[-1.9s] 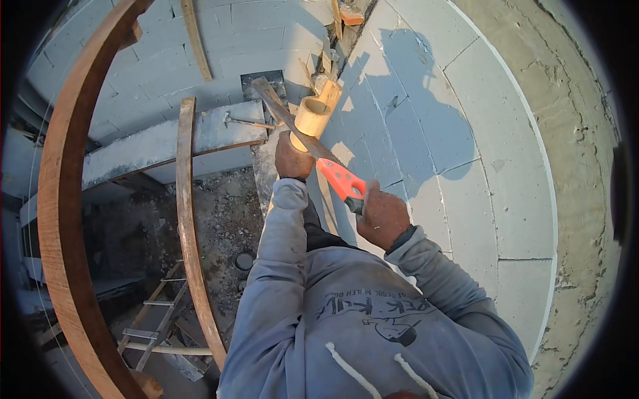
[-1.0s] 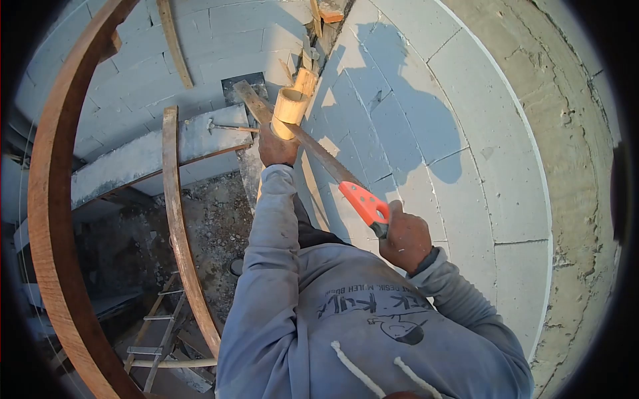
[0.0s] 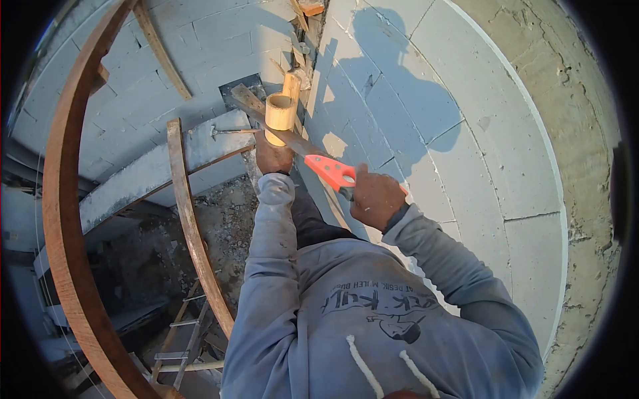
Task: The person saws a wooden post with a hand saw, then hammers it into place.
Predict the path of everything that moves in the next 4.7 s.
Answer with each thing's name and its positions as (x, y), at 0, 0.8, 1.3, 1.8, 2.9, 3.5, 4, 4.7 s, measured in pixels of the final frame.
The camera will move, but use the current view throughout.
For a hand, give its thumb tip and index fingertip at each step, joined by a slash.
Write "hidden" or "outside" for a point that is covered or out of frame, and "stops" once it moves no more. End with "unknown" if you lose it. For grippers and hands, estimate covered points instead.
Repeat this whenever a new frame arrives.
hand saw with orange handle: (305, 151) (324, 168) (325, 174) (430, 200) (206, 53) (224, 57) (274, 128) (283, 138)
bamboo pole: (280, 121) (268, 117) (267, 120) (257, 122) (233, 108) (261, 125) (254, 130) (261, 127)
left hand: (289, 130)/(266, 131) (282, 131)/(261, 130) (284, 136)/(258, 132) (276, 141)/(252, 133) (249, 130)/(237, 122) (274, 146)/(256, 129) (247, 129)/(246, 126) (248, 125)/(252, 125)
right hand: (360, 202)/(366, 179) (370, 219)/(375, 196) (377, 227)/(381, 206) (482, 254)/(485, 240) (230, 76)/(240, 61) (263, 87)/(268, 77) (353, 159)/(339, 130) (358, 174)/(336, 136)

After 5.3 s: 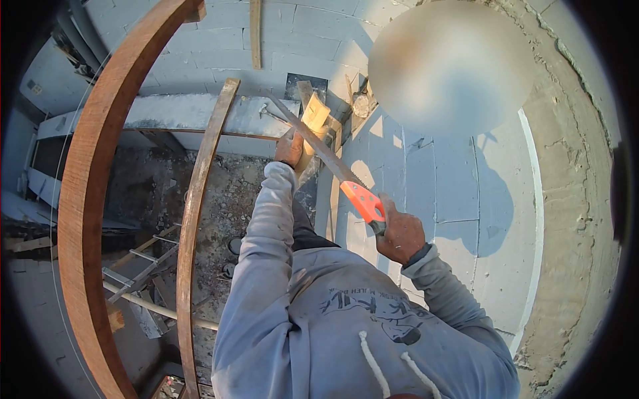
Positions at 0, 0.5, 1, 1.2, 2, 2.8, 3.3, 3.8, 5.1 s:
hand saw with orange handle: (339, 172) (336, 163) (334, 161) (336, 159) (350, 182) (328, 159) (345, 180) (355, 193) (358, 197)
left hand: (299, 128)/(303, 131) (305, 125)/(306, 129) (304, 125)/(305, 130) (305, 125)/(306, 130) (308, 130)/(306, 132) (308, 133)/(307, 135) (307, 130)/(305, 136) (308, 133)/(306, 137) (325, 155)/(301, 138)
right hand: (381, 230)/(383, 197) (375, 219)/(378, 191) (375, 215)/(376, 191) (375, 211)/(376, 185) (382, 237)/(385, 213) (366, 215)/(370, 190) (381, 231)/(384, 207) (389, 246)/(393, 220) (388, 248)/(393, 227)

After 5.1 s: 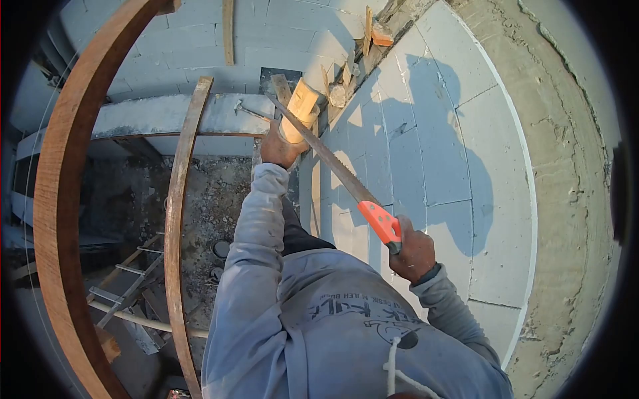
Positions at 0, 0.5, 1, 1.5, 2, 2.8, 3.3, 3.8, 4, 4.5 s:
hand saw with orange handle: (351, 185) (338, 167) (299, 129) (339, 162) (299, 130) (284, 121) (318, 158) (337, 180) (302, 143) (287, 126)
right hand: (389, 235)/(392, 213) (381, 223)/(385, 204) (353, 188)/(356, 167) (381, 223)/(384, 201) (350, 191)/(355, 171) (345, 183)/(348, 163) (363, 220)/(368, 200) (371, 236)/(378, 216) (356, 208)/(364, 190) (345, 188)/(349, 168)

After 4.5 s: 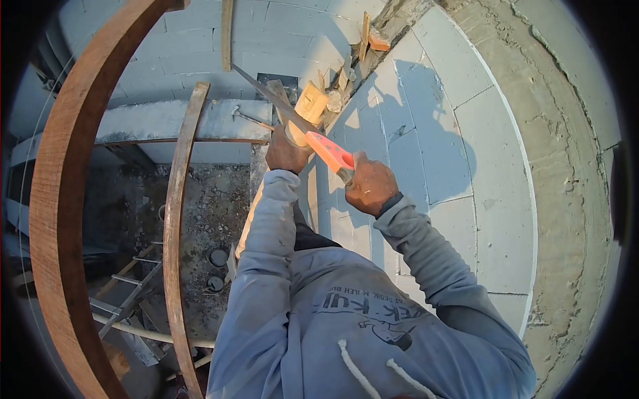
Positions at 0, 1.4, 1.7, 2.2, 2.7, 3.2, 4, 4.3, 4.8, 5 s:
hand saw with orange handle: (303, 126) (355, 166) (320, 137) (341, 156) (367, 177) (363, 170) (364, 179) (311, 126) (314, 129) (354, 169)
right hand: (361, 185)/(364, 166) (393, 221)/(399, 200) (381, 192)/(385, 175) (388, 213)/(393, 196) (404, 228)/(409, 210) (401, 219)/(408, 202) (407, 230)/(411, 211) (366, 184)/(370, 165) (369, 182)/(373, 163) (402, 220)/(404, 201)

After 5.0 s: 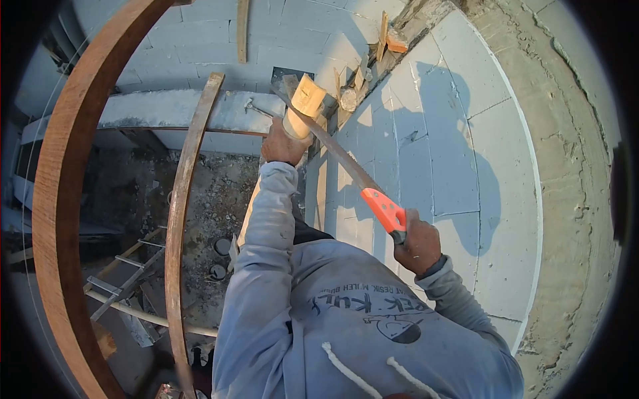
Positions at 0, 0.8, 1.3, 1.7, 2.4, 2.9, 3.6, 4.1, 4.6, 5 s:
hand saw with orange handle: (356, 175) (378, 209) (366, 174) (331, 133) (264, 98) (240, 99) (232, 103) stops
bamboo pole: (301, 114) (286, 109) (244, 132) (221, 112) (222, 105) (213, 125) (213, 102) (213, 71) (202, 114) (154, 237)
claw hammer: (261, 111) (261, 111) (261, 111) (261, 111) (261, 111) (261, 111) (257, 108) (274, 94) (278, 83) (217, 103)
left hand: (313, 135)/(286, 124) (300, 133)/(273, 117) (261, 118)/(242, 99) (235, 108)/(216, 95) (222, 103)/(199, 101) (219, 118)/(201, 122) (213, 80)/(193, 86) (225, 72)/(205, 71) (220, 114)/(200, 108) (167, 208)/(140, 226)
right hand: (399, 233)/(404, 213) (432, 274)/(440, 258) (376, 217)/(379, 219) (333, 150)/(348, 159) (281, 109)/(286, 106) (257, 95)/(251, 91) (271, 122)/(270, 115) (289, 121)/(292, 121) (304, 79)/(310, 84) (259, 73)/(270, 89)

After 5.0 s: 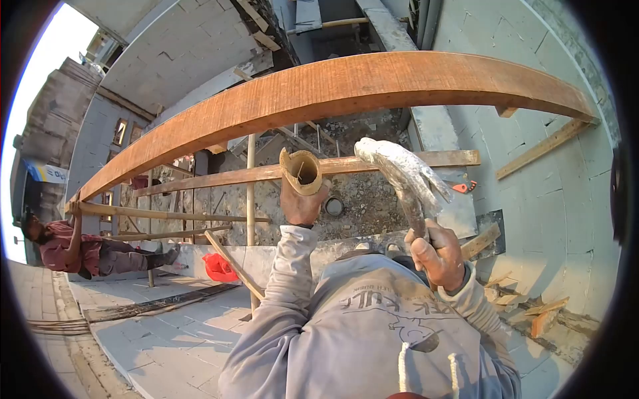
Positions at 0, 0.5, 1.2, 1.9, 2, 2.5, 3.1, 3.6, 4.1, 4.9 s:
bamboo pole: (303, 180) (268, 192) (254, 203) (259, 212) (262, 218) (259, 272) (217, 248) (193, 249) (198, 272) (234, 228)
claw hammer: (411, 201) (335, 189) (318, 202) (332, 204) (334, 208) (297, 252) (130, 316) (203, 225) (219, 242) (154, 261)
left hand: (325, 185)/(307, 166) (290, 194)/(265, 187) (278, 206)/(255, 198) (281, 215)/(255, 207) (284, 220)/(258, 211) (278, 279)/(252, 262) (235, 256)/(212, 240) (210, 255)/(186, 242) (207, 271)/(188, 267) (251, 228)/(224, 217)
right hand: (413, 244)/(414, 250) (363, 228)/(375, 234) (347, 231)/(358, 223) (359, 228)/(381, 219) (363, 232)/(379, 226) (324, 261)/(350, 263) (146, 309)/(145, 282) (232, 225)/(243, 205) (228, 249)/(248, 260) (165, 249)/(164, 227)

